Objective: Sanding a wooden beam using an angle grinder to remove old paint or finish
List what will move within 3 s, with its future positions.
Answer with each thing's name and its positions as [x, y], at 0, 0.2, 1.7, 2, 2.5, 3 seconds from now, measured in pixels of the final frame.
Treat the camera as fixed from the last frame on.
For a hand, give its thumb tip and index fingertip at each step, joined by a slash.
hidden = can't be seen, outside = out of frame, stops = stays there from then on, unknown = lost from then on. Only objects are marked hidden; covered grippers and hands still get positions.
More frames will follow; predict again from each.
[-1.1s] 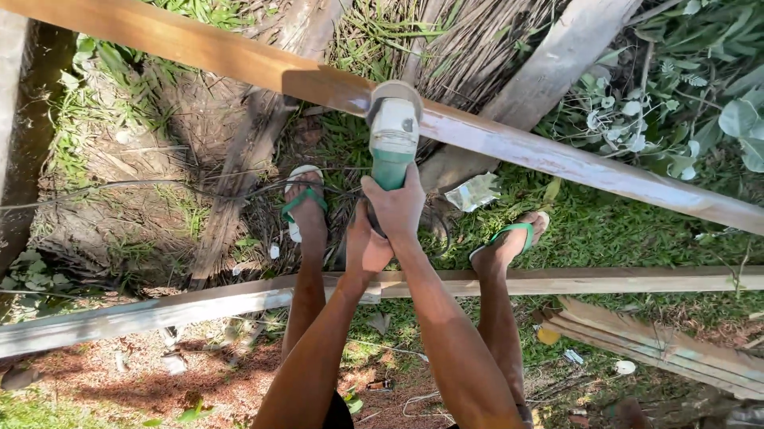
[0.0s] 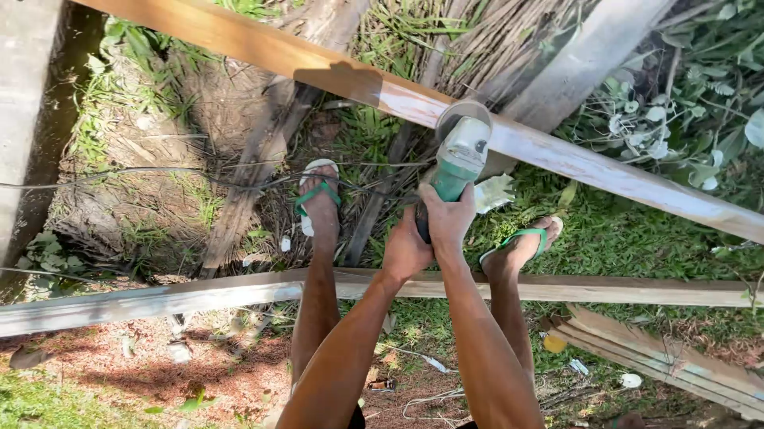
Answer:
green and silver angle grinder: [457, 161] [411, 141] [468, 176] [496, 186] [406, 150] [266, 99]
left hand: [442, 240]/[420, 212] [404, 221]/[381, 192] [440, 247]/[428, 214] [455, 253]/[447, 221] [344, 199]/[327, 175] [291, 192]/[274, 169]
right hand: [421, 185]/[453, 177] [377, 170]/[416, 158] [425, 194]/[451, 192] [451, 198]/[475, 199] [367, 178]/[395, 168] [235, 139]/[255, 137]

